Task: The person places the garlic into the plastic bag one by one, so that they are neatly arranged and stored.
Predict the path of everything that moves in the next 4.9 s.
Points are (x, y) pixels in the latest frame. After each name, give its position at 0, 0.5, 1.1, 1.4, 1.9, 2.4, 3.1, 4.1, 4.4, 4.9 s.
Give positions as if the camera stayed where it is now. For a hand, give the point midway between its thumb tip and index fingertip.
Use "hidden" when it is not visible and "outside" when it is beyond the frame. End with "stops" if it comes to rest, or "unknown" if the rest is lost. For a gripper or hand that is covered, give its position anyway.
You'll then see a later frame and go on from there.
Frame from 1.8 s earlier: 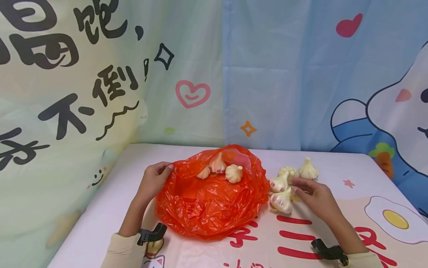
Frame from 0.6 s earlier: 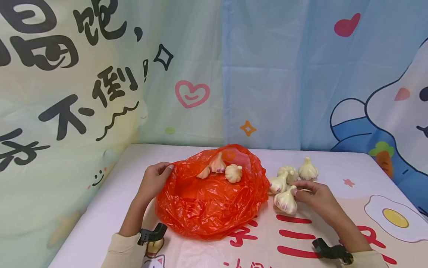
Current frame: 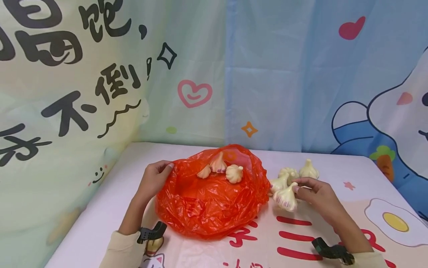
white garlic bulb: (286, 199) (277, 189) (259, 176) (248, 173) (227, 173) (214, 176) (203, 180) (200, 185) stops
right hand: (295, 182) (288, 173) (269, 161) (259, 158) (237, 159) (223, 162) (212, 168) (210, 173) (212, 171) (220, 166)

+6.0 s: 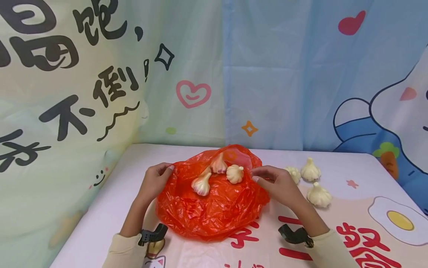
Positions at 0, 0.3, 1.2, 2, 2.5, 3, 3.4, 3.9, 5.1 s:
white garlic bulb: (280, 186) (280, 186) (280, 186) (277, 188) (276, 189) (280, 187) (284, 181) (273, 173) (230, 169)
right hand: (257, 174) (269, 177) (293, 180) (283, 177) (278, 179) (285, 176) (290, 169) (282, 162) (238, 159)

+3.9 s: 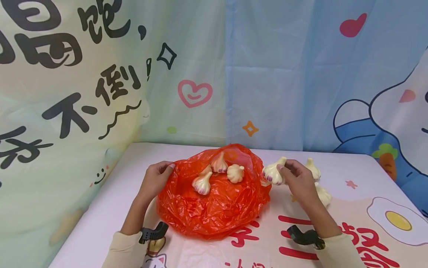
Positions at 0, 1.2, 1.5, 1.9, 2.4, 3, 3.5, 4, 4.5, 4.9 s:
white garlic bulb: (274, 173) (231, 168) (228, 167) (222, 170) (218, 180) (218, 181) (220, 184) stops
right hand: (282, 162) (239, 158) (235, 157) (230, 160) (224, 171) (223, 169) (225, 167) (234, 163) (249, 172) (265, 176)

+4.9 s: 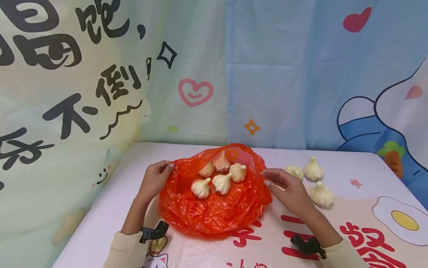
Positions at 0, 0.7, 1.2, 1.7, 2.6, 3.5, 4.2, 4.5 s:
white garlic bulb: (322, 195) (322, 195) (322, 195) (322, 195) (321, 196) (313, 190) (293, 180) (279, 178)
right hand: (267, 176) (299, 179) (323, 171) (321, 175) (319, 184) (315, 175) (296, 166) (283, 166)

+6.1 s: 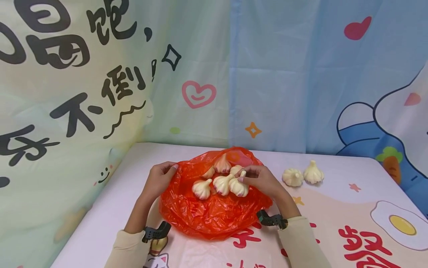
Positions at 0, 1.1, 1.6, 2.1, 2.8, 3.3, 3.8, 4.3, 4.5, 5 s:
right hand: (243, 176) (245, 171) (254, 168) (272, 167) (297, 165) (297, 170) (298, 172) (301, 170) (302, 168) (297, 162)

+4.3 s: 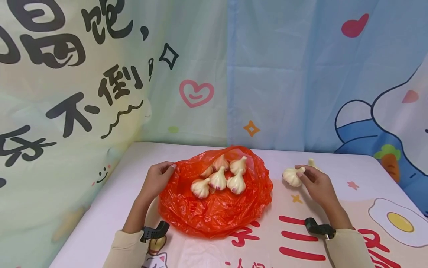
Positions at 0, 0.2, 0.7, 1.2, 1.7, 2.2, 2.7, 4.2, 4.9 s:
white garlic bulb: (292, 176) (292, 175) (287, 169) (276, 169) (259, 172) (239, 183) (228, 190) (216, 204) (216, 204)
right hand: (299, 168) (300, 167) (295, 161) (283, 160) (268, 163) (248, 174) (234, 180) (216, 185) (229, 180)

